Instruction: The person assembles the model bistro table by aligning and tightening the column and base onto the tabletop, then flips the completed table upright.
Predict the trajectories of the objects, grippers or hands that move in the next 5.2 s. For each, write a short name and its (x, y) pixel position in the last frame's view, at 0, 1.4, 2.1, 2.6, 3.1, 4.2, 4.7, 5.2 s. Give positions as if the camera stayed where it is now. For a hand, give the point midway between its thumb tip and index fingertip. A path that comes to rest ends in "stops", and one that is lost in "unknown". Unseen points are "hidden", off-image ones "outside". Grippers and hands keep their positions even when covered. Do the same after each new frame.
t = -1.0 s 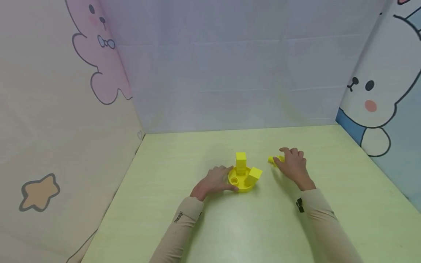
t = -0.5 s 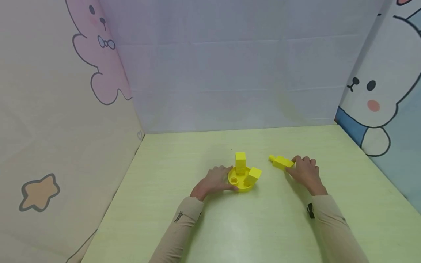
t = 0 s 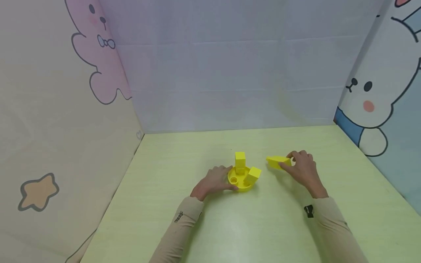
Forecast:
yellow square model table leg: (279, 162) (236, 171) (234, 172) (235, 173) (236, 174) (234, 176) (232, 176) (230, 175)
right hand: (283, 161) (235, 170) (235, 168) (238, 170) (241, 171) (235, 176) (233, 177) (230, 174)

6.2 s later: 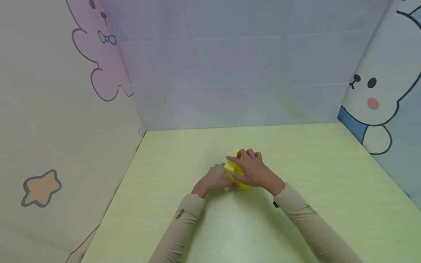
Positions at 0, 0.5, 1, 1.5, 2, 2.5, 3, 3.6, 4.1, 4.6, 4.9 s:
right hand: (230, 166) (236, 166) (239, 166) (241, 170) (237, 171) (237, 173) (237, 175) (233, 173) stops

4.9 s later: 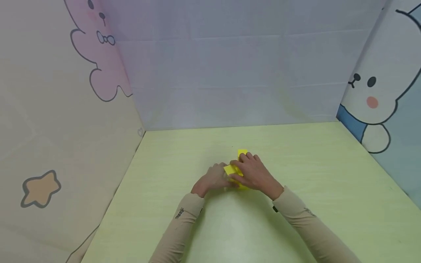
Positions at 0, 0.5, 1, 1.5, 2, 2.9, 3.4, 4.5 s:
right hand: (230, 172) (263, 158) (256, 178) (254, 184) (254, 185) (252, 183) stops

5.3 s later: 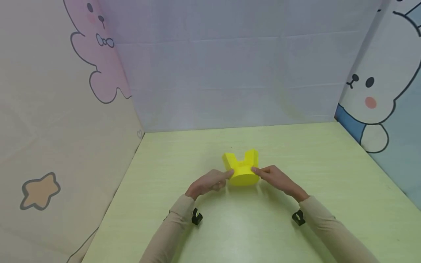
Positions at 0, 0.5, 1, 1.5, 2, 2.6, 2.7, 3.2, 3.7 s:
yellow round model tabletop with legs: (243, 177) (245, 177) (246, 174) (246, 173) (246, 171) (246, 168) stops
yellow square model table leg: (230, 161) (231, 161) (232, 158) (230, 159) (229, 170) hidden hidden hidden hidden
left hand: (228, 180) (232, 178) (233, 173) (234, 172) (235, 174) (234, 171) (234, 170) stops
right hand: (258, 177) (260, 174) (260, 171) (258, 171) (257, 170) (258, 169) stops

